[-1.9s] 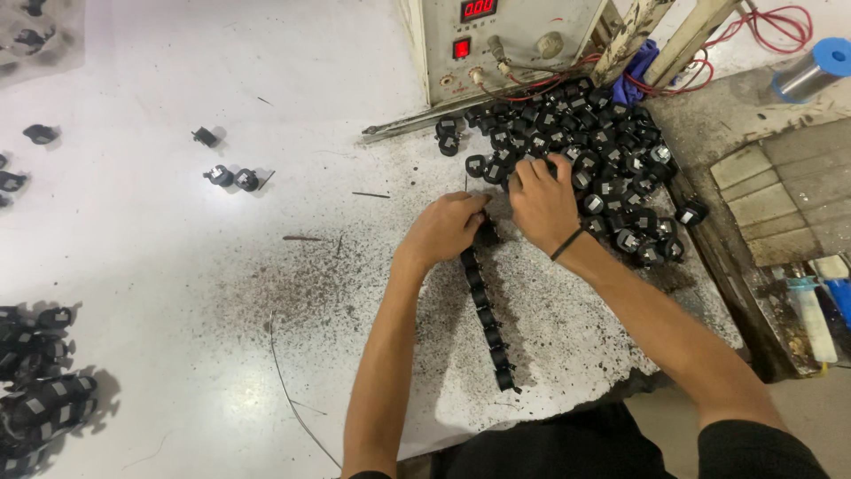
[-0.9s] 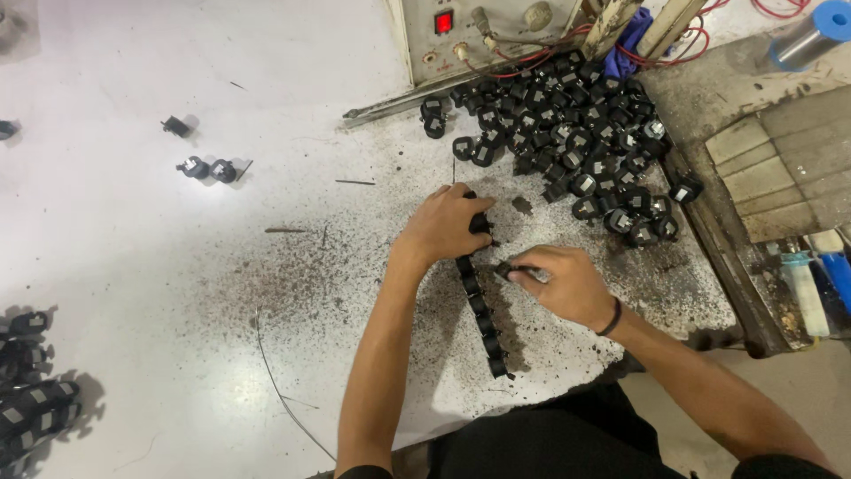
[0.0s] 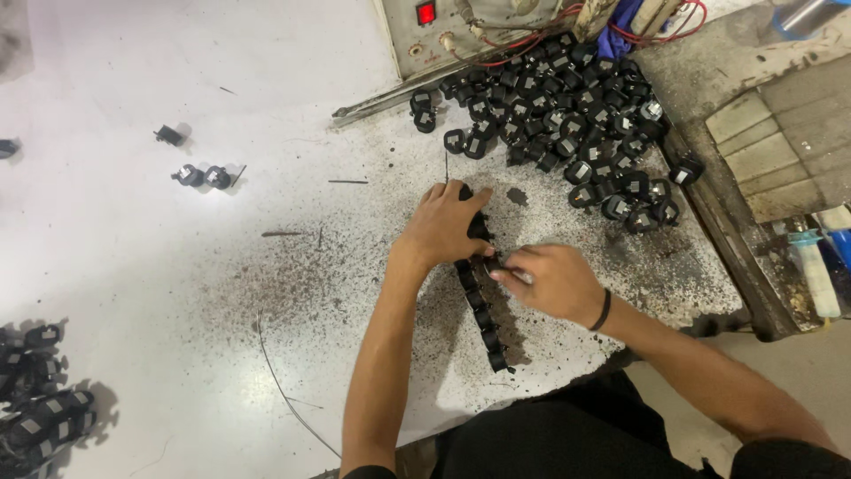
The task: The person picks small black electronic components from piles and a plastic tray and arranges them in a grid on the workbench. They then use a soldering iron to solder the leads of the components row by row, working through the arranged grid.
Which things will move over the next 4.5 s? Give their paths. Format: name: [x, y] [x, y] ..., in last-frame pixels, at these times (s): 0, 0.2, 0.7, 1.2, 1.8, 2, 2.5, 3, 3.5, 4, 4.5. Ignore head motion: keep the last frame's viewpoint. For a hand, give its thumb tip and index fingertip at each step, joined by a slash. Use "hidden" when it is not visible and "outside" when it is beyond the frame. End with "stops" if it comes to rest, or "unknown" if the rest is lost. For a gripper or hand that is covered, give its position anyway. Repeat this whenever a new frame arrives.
small black round component: hidden hidden [524, 300] [500, 288] stops
small black round component: hidden hidden hidden [578, 201] [505, 303] [505, 304] hidden hidden hidden [507, 308] [507, 308]
small black round component: hidden hidden hidden hidden hidden hidden [523, 338] [511, 324] hidden hidden hidden
small black round component: hidden hidden hidden hidden hidden hidden hidden hidden [565, 175] [550, 254] [542, 341]
left hand: [488, 258]/[490, 192] [489, 259]/[489, 189] [488, 288]/[494, 182] [486, 282]/[486, 185] [492, 292]/[496, 285] [496, 297]/[496, 292] [506, 314]/[506, 307] [503, 313]/[507, 304] [511, 335]/[511, 324] stops
right hand: [501, 269]/[513, 264] [553, 179]/[547, 166] [521, 313]/[522, 294] [573, 214]/[571, 211] [515, 241]/[514, 235] [519, 169]/[506, 152] [530, 354]/[535, 330] [538, 183]/[532, 169] [554, 200]/[548, 184] [559, 256]/[549, 236] [555, 335]/[547, 326]

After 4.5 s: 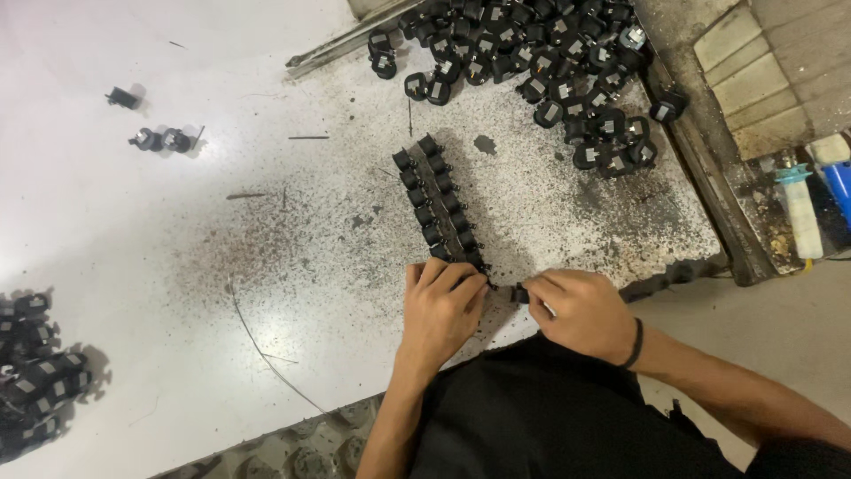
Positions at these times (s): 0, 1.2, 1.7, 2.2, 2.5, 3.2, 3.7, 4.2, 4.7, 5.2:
small black round component: [520, 294] [492, 301] stops
small black round component: hidden hidden hidden hidden hidden [449, 93] [498, 144] [468, 153] hidden hidden
small black round component: hidden hidden hidden hidden hidden hidden hidden hidden [496, 182] [480, 164]
left hand: [484, 288]/[483, 280] [485, 288]/[485, 282] [484, 290]/[483, 283] [479, 298]/[482, 287] [445, 197]/[444, 188] [440, 153]/[446, 133] [441, 150]/[446, 128] [461, 143]/[468, 126] [475, 163]/[484, 136] [490, 186]/[486, 132]

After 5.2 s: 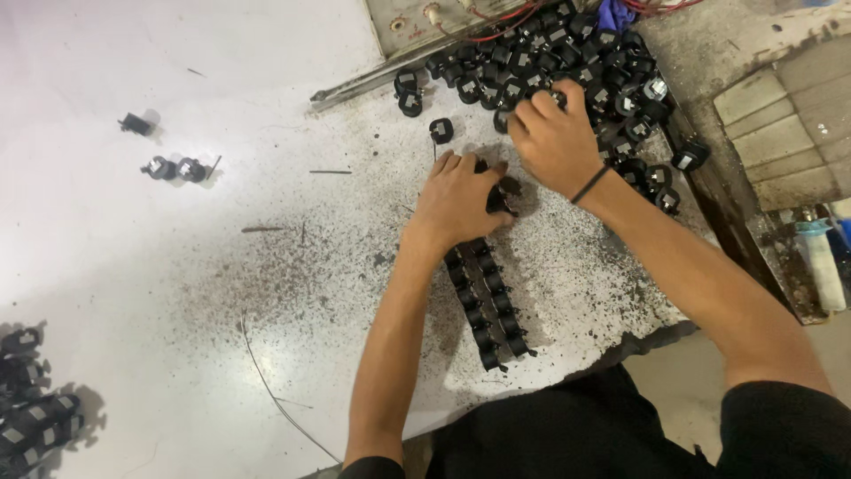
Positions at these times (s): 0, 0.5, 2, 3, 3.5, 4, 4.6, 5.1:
small black round component: [505, 122] [510, 231] hidden hidden [502, 226] stops
small black round component: hidden hidden [561, 254] [530, 272] stops
small black round component: hidden hidden hidden [569, 213] [532, 295] hidden hidden hidden
small black round component: hidden hidden hidden hidden hidden hidden [565, 268] [536, 307]
left hand: [507, 223]/[503, 170] [501, 219]/[506, 167] [512, 272]/[519, 164] [511, 262]/[511, 161] [512, 271]/[510, 265] [524, 291]/[522, 283] [522, 295]/[522, 289] [520, 295]/[524, 290]
right hand: [522, 131]/[521, 121] [516, 229]/[530, 231] [544, 276]/[558, 250] [559, 226]/[557, 205] [541, 302]/[544, 292] [588, 197]/[586, 191] [565, 271]/[571, 265] [625, 233]/[626, 221]

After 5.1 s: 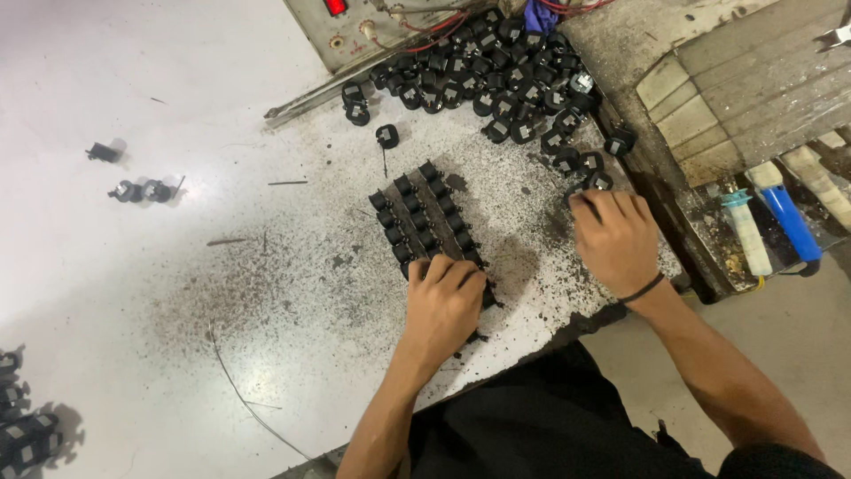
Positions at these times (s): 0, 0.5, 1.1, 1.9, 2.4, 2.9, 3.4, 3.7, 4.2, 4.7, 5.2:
small black round component: [574, 200] [498, 315] stops
small black round component: hidden hidden [492, 166] [451, 156] hidden hidden hidden hidden hidden hidden hidden
small black round component: hidden hidden hidden [492, 159] [466, 176] hidden hidden hidden hidden hidden hidden
small black round component: hidden hidden hidden hidden hidden [498, 187] [470, 179] hidden hidden hidden hidden
small black round component: hidden hidden hidden hidden hidden hidden hidden hidden [521, 158] [494, 225] [490, 227]
left hand: [478, 287]/[481, 282] [483, 308]/[488, 302] [428, 172]/[426, 156] [449, 165]/[449, 144] [462, 164]/[468, 148] [472, 182]/[480, 156] [481, 195]/[484, 155] [483, 202]/[484, 160] [490, 210]/[484, 151] [488, 220]/[478, 155] [492, 222]/[487, 146]
right hand: [576, 221]/[575, 209] [506, 318]/[514, 309] [502, 181]/[497, 165] [496, 172]/[506, 152] [479, 192]/[490, 181] [507, 186]/[513, 184] [518, 149]/[528, 143] [504, 226]/[509, 215] [536, 173]/[537, 158] [501, 241]/[514, 238] [559, 161]/[563, 148]

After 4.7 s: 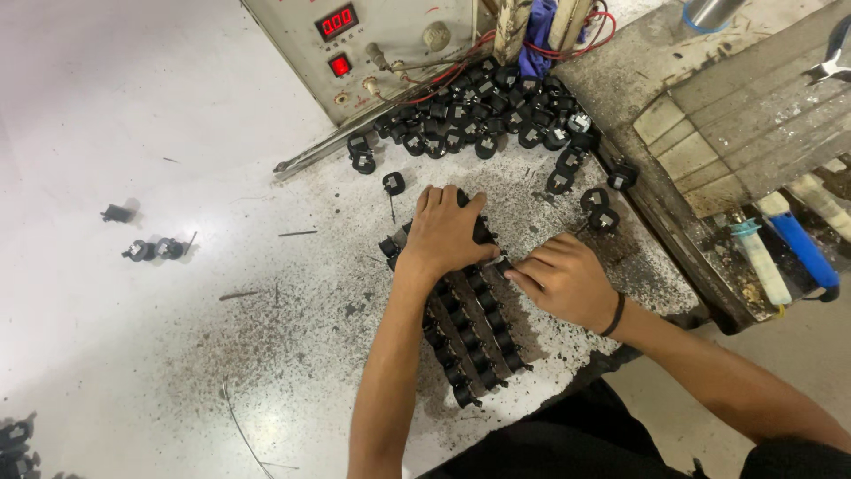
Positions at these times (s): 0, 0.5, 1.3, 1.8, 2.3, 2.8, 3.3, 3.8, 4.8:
small black round component: [560, 181] [559, 180] [518, 286] [518, 286] [518, 286] [518, 286] [518, 286] [518, 286] hidden
small black round component: [594, 201] [588, 211] [579, 227] [555, 278] [532, 330] [529, 320] hidden hidden hidden
small black round component: [622, 176] [622, 176] [622, 176] [622, 176] [622, 176] [586, 261] [549, 349] [542, 344] [542, 344]
small black round component: hidden hidden hidden hidden [567, 161] [567, 161] [567, 161] [563, 161] [480, 189]
left hand: [495, 256]/[480, 193] [499, 257]/[488, 184] [507, 284]/[496, 185] [503, 292]/[493, 186] [517, 312]/[515, 303] [522, 320]/[521, 313] [523, 333]/[524, 326] [512, 321]/[513, 308] [475, 196]/[469, 173]
right hand: [509, 277]/[522, 274] [561, 195]/[563, 182] [577, 239]/[576, 232] [554, 276]/[561, 267] [542, 339]/[547, 331] [600, 192]/[613, 172] [549, 363]/[557, 351] [574, 178]/[564, 155] [525, 189]/[525, 174]

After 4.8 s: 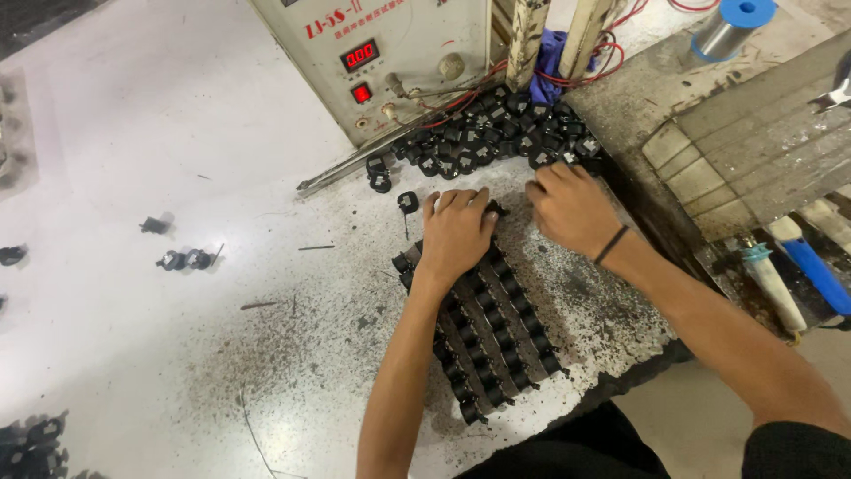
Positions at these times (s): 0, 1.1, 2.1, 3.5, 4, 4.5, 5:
small black round component: hidden hidden [544, 258] [517, 242] hidden hidden hidden
small black round component: hidden hidden hidden hidden [592, 191] [590, 194] [541, 288]
left hand: [489, 216]/[483, 194] [505, 225]/[505, 196] [517, 246]/[516, 206] [524, 259]/[514, 199] [525, 256]/[510, 198] [535, 271]/[525, 187] [535, 281]/[525, 191]
right hand: [538, 211]/[538, 195] [529, 245]/[528, 234] [549, 259]/[550, 252] [572, 221]/[582, 204] [540, 283]/[549, 273] [595, 211]/[591, 197] [547, 291]/[561, 289]

